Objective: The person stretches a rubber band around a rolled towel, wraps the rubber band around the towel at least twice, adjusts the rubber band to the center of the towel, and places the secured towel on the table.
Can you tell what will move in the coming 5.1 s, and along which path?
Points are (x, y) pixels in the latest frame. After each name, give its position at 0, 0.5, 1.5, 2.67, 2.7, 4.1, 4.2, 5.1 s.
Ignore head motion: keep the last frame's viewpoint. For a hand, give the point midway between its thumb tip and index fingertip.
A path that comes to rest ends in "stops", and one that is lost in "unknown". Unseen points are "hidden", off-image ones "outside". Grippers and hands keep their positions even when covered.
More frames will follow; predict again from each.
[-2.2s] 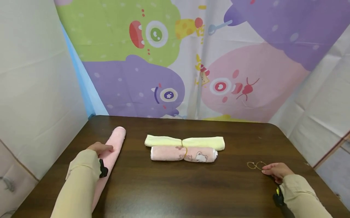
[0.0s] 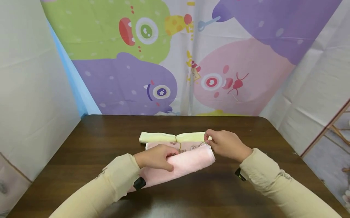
plain pink rolled towel: (168, 169) (171, 168) (170, 160) (168, 166) (167, 165) (159, 163) (159, 163) (159, 171)
yellow rubber band: (203, 144) (192, 147) (202, 126) hidden hidden (182, 137) (183, 138) (188, 148)
left hand: (174, 162) (173, 158) (175, 148) (188, 145) (186, 142) (170, 131) (171, 133) (174, 142)
right hand: (204, 140) (193, 143) (204, 136) unknown

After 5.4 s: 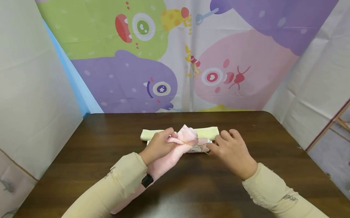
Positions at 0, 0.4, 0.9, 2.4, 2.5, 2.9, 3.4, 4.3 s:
plain pink rolled towel: (160, 167) (165, 173) (169, 179) (187, 138) (192, 142) (202, 154) (197, 172) (189, 177)
yellow rubber band: (190, 144) (195, 157) (199, 162) (172, 111) (173, 119) (176, 145) (174, 161) (176, 166)
left hand: (175, 140) (183, 147) (191, 157) (162, 108) (162, 112) (168, 140) (168, 153) (162, 152)
right hand: (205, 146) (198, 154) (200, 157) unknown

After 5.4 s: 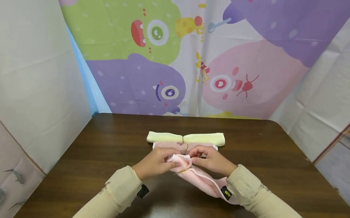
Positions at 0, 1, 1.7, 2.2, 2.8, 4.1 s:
plain pink rolled towel: (201, 179) (197, 181) (192, 173) (199, 170) (201, 171) (192, 170)
yellow rubber band: (184, 170) (184, 173) (190, 175) (197, 164) (194, 166) (191, 168)
left hand: (179, 159) (180, 152) (170, 146) (175, 150) (178, 151) (177, 145)
right hand: (187, 157) (188, 170) (199, 177) (199, 159) (196, 156) (191, 160)

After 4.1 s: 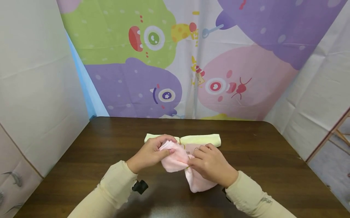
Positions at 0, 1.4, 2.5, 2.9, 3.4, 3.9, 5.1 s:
plain pink rolled towel: (189, 169) (188, 170) (184, 174) (188, 174) (190, 171) (192, 165) (186, 171)
yellow rubber band: (188, 168) (186, 167) (184, 165) (189, 166) (188, 165) (188, 160) (182, 168)
left hand: (174, 145) (162, 148) (153, 137) (157, 139) (167, 138) (167, 139) (161, 134)
right hand: (187, 160) (187, 158) (194, 173) (196, 171) (185, 160) (185, 153) (186, 166)

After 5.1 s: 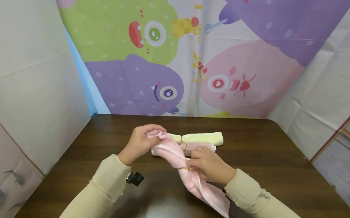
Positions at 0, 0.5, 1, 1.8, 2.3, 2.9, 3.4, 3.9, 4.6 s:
plain pink rolled towel: (188, 171) (194, 173) (193, 173) (179, 167) (176, 163) (187, 161) (189, 162) (187, 164) (184, 166)
yellow rubber band: (184, 168) (191, 169) (187, 170) (184, 173) (182, 175) (188, 160) (188, 159) (183, 159) (184, 166)
left hand: (162, 134) (164, 135) (168, 137) (169, 135) (152, 128) (163, 137) (166, 137) (162, 134) (151, 136)

